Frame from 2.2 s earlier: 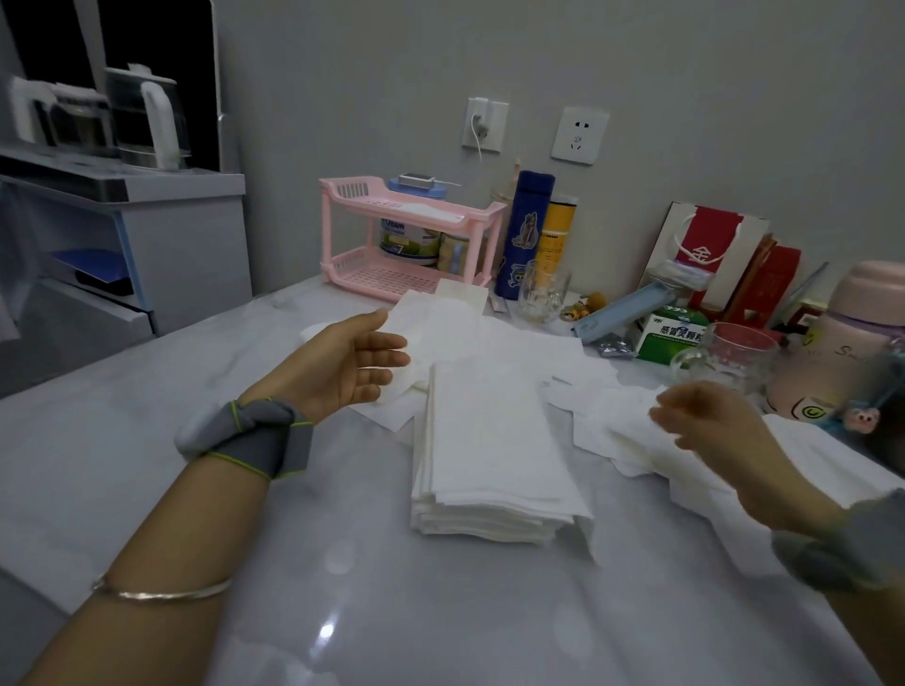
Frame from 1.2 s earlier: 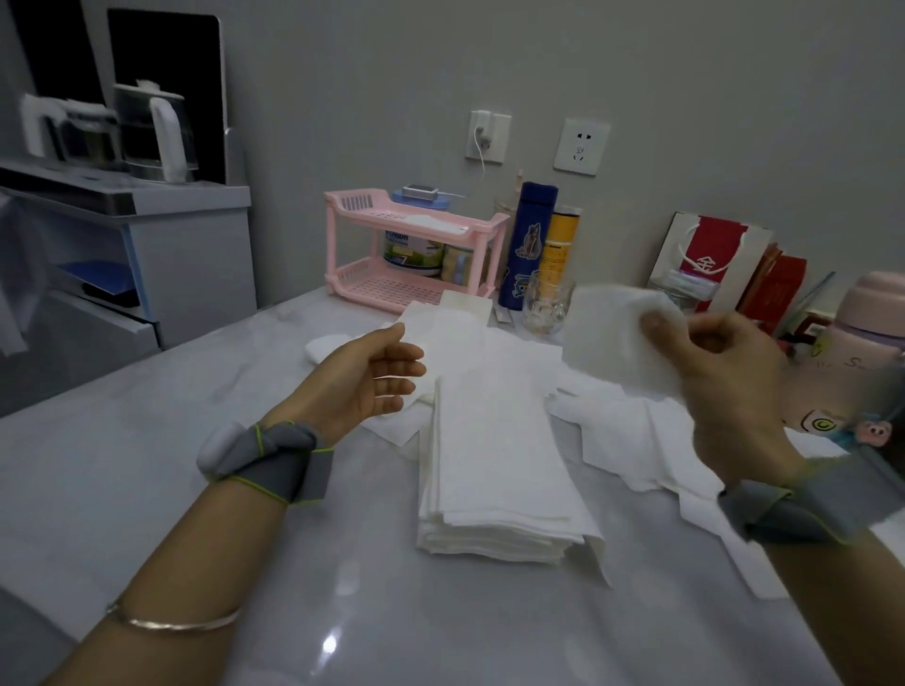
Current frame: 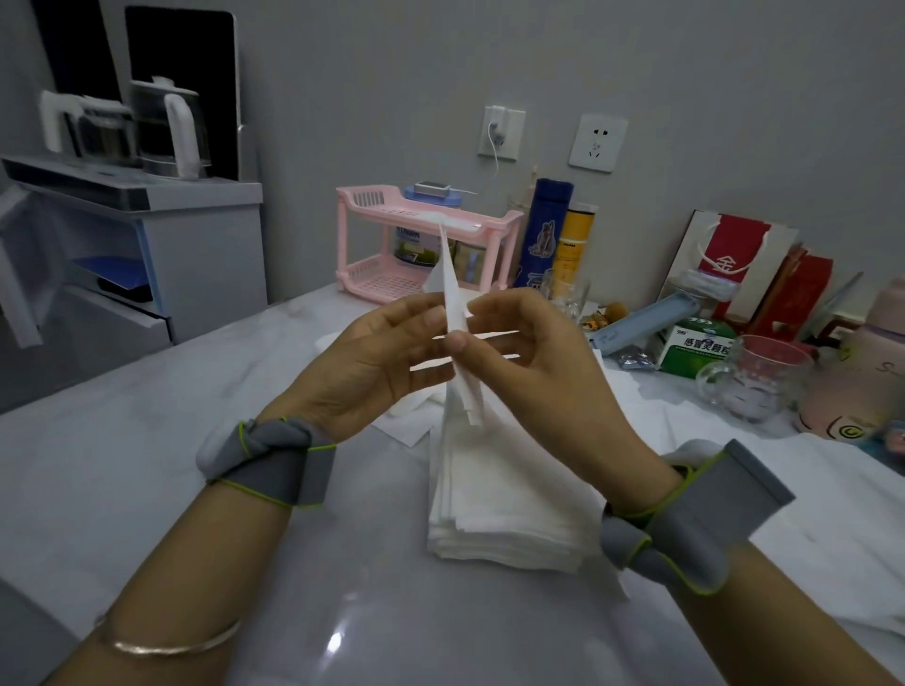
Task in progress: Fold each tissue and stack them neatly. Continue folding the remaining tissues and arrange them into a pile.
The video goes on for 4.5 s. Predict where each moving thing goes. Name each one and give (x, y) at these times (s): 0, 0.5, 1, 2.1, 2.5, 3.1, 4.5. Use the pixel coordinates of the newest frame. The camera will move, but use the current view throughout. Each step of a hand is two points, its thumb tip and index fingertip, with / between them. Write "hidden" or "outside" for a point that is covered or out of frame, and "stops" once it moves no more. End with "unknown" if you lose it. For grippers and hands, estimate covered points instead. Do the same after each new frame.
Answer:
white tissue: (458, 328) (474, 351) (464, 356) (454, 425) (457, 431) (431, 429) (430, 428)
white tissue: (612, 560) (612, 560) (612, 560) (612, 560) (608, 539) (523, 446) (517, 453)
left hand: (442, 308)/(467, 291) (444, 311)/(475, 311) (449, 316)/(475, 317) (426, 376)/(445, 387) (426, 382)/(446, 397) (430, 369)/(450, 379) (435, 363)/(454, 373)
right hand: (443, 328)/(462, 299) (466, 333)/(465, 339) (465, 336)/(472, 336) (567, 426)/(533, 398) (574, 437)/(547, 415) (553, 312)/(523, 318) (649, 361)/(644, 366)

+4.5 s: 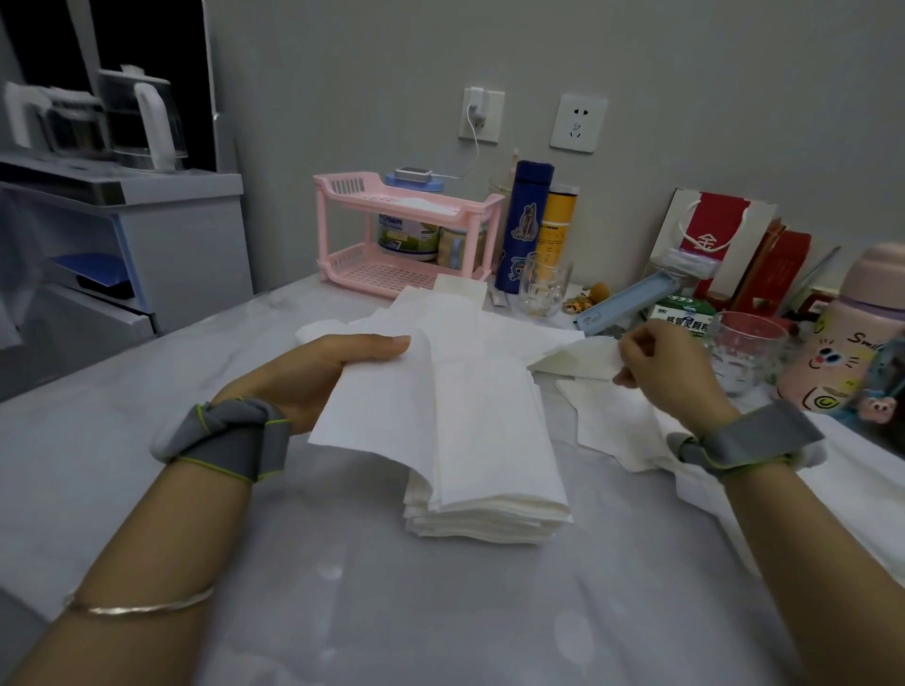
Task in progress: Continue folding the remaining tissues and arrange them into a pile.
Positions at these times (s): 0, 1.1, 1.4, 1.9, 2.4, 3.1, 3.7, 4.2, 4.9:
stack of folded white tissues: (482, 521) (482, 521) (482, 521) (482, 521) (482, 521) (489, 498) (487, 503) (496, 502) (477, 492)
white tissue: (403, 410) (398, 411) (373, 408) (391, 412) (451, 406) (490, 426) (479, 430) (473, 432) (460, 428)
white tissue: (583, 361) (637, 319) (548, 357) (548, 413) (568, 420) (575, 515) stops
left hand: (407, 345)/(428, 356) (401, 352)/(423, 360) (392, 354)/(424, 352) (395, 346)/(422, 356) (396, 297)/(459, 360) (452, 350)/(467, 357) (417, 351)/(445, 356) (496, 497)/(477, 406) (488, 540)/(437, 393)
right hand: (625, 339)/(621, 345) (661, 224)/(669, 223) (581, 289)/(557, 290) (578, 342)/(551, 335) (578, 347)/(556, 349) (517, 344)/(508, 339) (503, 399)/(481, 343) (510, 517)/(485, 407) (476, 552)/(464, 399)

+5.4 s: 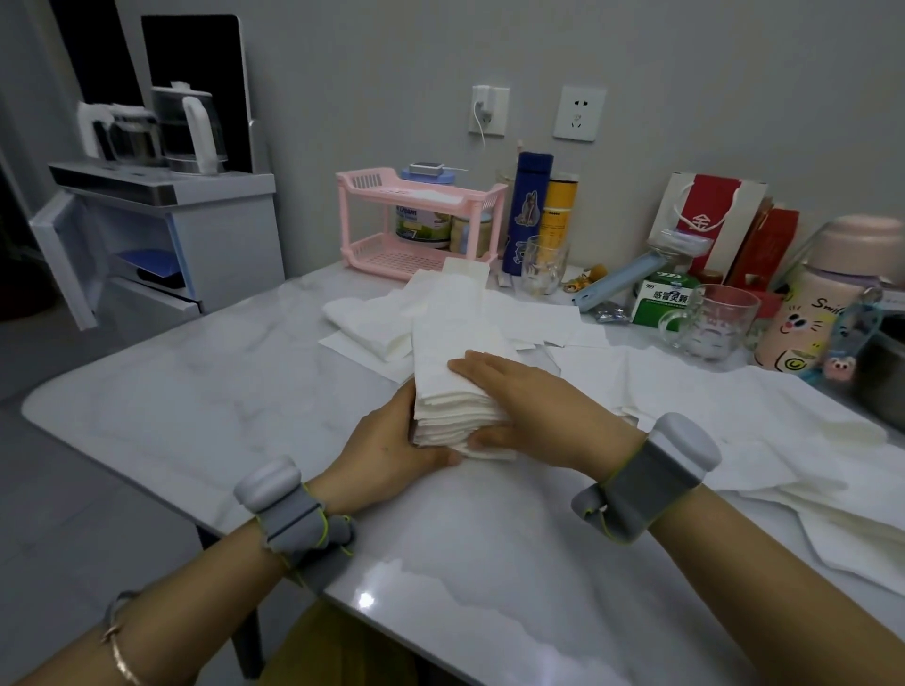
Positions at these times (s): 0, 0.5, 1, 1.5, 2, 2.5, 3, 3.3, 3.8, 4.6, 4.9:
white tissue: (591, 376) (591, 376) (591, 376) (591, 376) (583, 362) (474, 203) (410, 253) (408, 262) (418, 271) (410, 323) (416, 331)
left hand: (459, 450)/(442, 366) (478, 453)/(445, 347) (466, 405)/(428, 337) (429, 275)/(435, 282) (403, 305)/(412, 298) (414, 255)/(430, 275) (427, 269)/(447, 275) (459, 298)/(460, 292) (416, 245)/(435, 283) (381, 294)/(405, 298) (406, 305)/(419, 313)
right hand: (467, 434)/(445, 353) (457, 446)/(448, 342) (458, 445)/(454, 353) (609, 407)/(599, 368) (625, 389)/(620, 362) (547, 217)/(546, 198) (458, 236)/(459, 231) (414, 259)/(426, 273) (458, 237)/(449, 247) (469, 351)/(487, 331) (494, 311)/(510, 324)

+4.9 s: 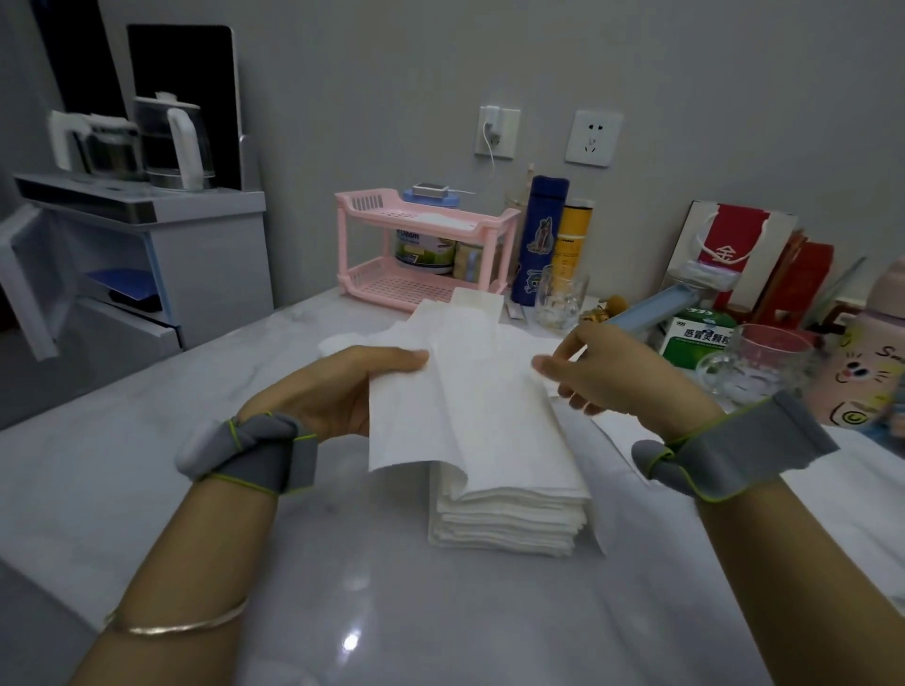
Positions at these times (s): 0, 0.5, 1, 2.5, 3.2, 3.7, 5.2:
white tissue: (593, 526) (578, 444) (597, 396) (502, 439) (504, 427) (504, 427) hidden
white tissue: (455, 407) (452, 412) (450, 416) (416, 410) (419, 406) (418, 406) (407, 403)
white tissue: hidden hidden hidden (655, 416) (663, 429) (675, 374) (544, 408)
right hand: (528, 361)/(546, 376) (552, 345)/(547, 392) (576, 316)/(557, 317) (468, 410)/(491, 353) (677, 426)/(684, 434) (675, 318)/(681, 325) (574, 373)/(569, 363)

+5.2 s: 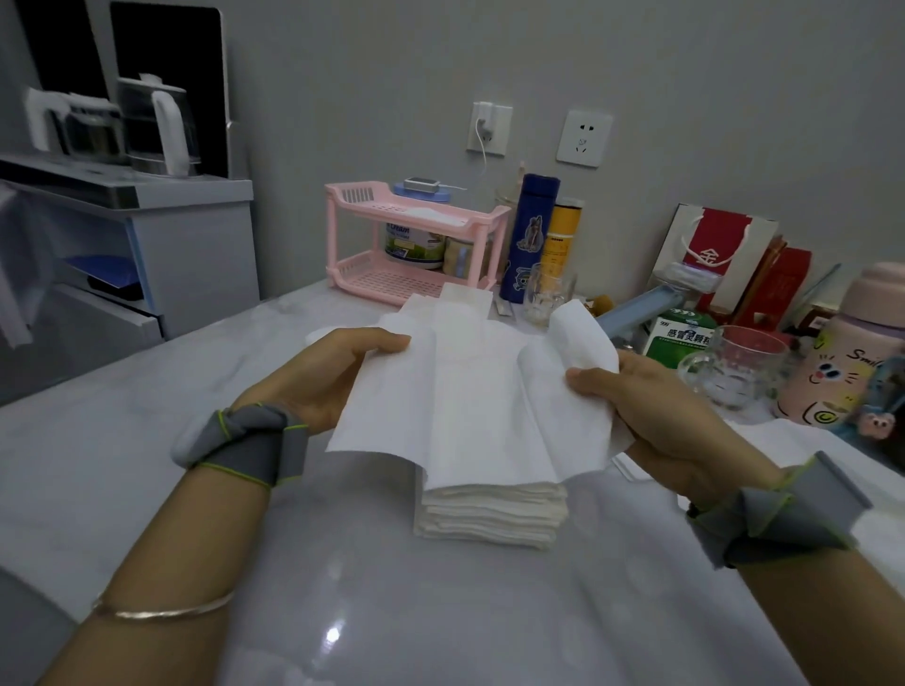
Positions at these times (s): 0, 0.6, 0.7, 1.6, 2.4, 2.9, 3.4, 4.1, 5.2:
white tissue: (396, 396) (486, 423) (486, 423) (486, 423) (486, 423) hidden hidden hidden hidden
white tissue: (530, 403) (571, 514) (571, 514) (571, 514) (571, 514) (571, 514) (571, 514) (576, 494) (517, 417)
white tissue: hidden (627, 428) (629, 428) (582, 285) (427, 374) (432, 371) (452, 398) (447, 401) (424, 409)
left hand: (411, 343)/(437, 351) (387, 300)/(430, 348) (391, 304)/(429, 352) (407, 312)/(432, 348) (405, 342)/(437, 340) (398, 324)/(429, 326) (392, 362)/(421, 358) (388, 363)/(411, 360) (400, 358)/(416, 360)
right hand: (561, 370)/(556, 360) (626, 426)/(642, 405) (624, 433)/(647, 407) (657, 283)/(648, 240) (506, 301)/(505, 281) (510, 325)/(504, 317) (506, 362)/(533, 333) (548, 362)/(529, 394) (505, 312)/(491, 310)

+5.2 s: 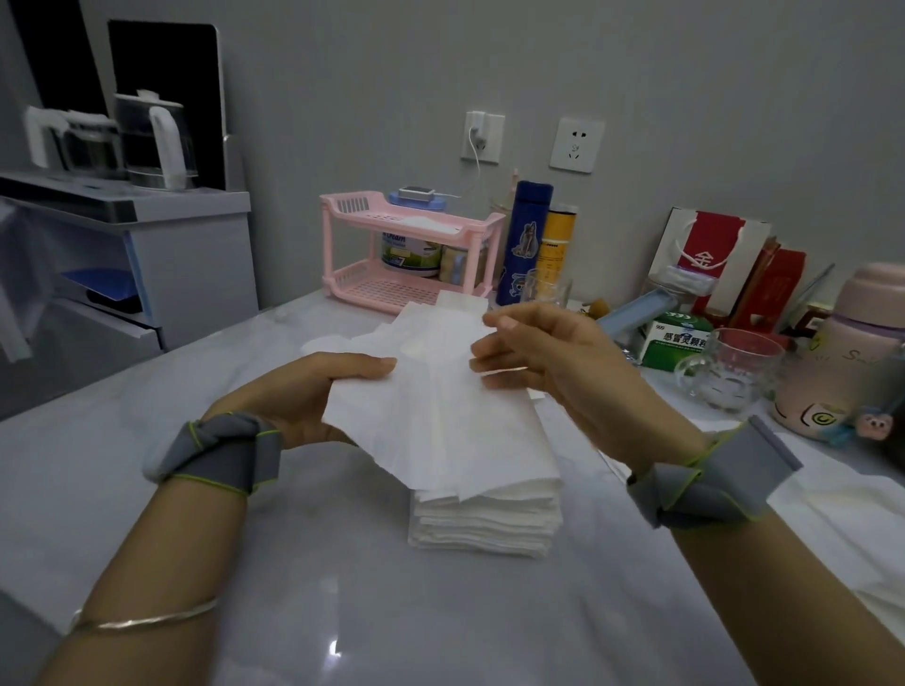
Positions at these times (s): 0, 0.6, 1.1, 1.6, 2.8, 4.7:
white tissue: (506, 424) (501, 422) (471, 438) (463, 433) (479, 446) (479, 446)
white tissue: (417, 417) (405, 411) (388, 405) (383, 406) (381, 397) (377, 392)
white tissue: hidden hidden hidden hidden (593, 414) (568, 352)
left hand: (391, 367)/(409, 368) (383, 366)/(390, 376) (383, 369)/(392, 380) (386, 368)/(382, 374) (392, 367)/(414, 368) (391, 363)/(411, 364)
right hand: (495, 319)/(481, 317) (456, 382)/(495, 331) (423, 413)/(444, 360) (449, 482)/(454, 433) (589, 430)/(607, 419) (636, 295)/(601, 283)

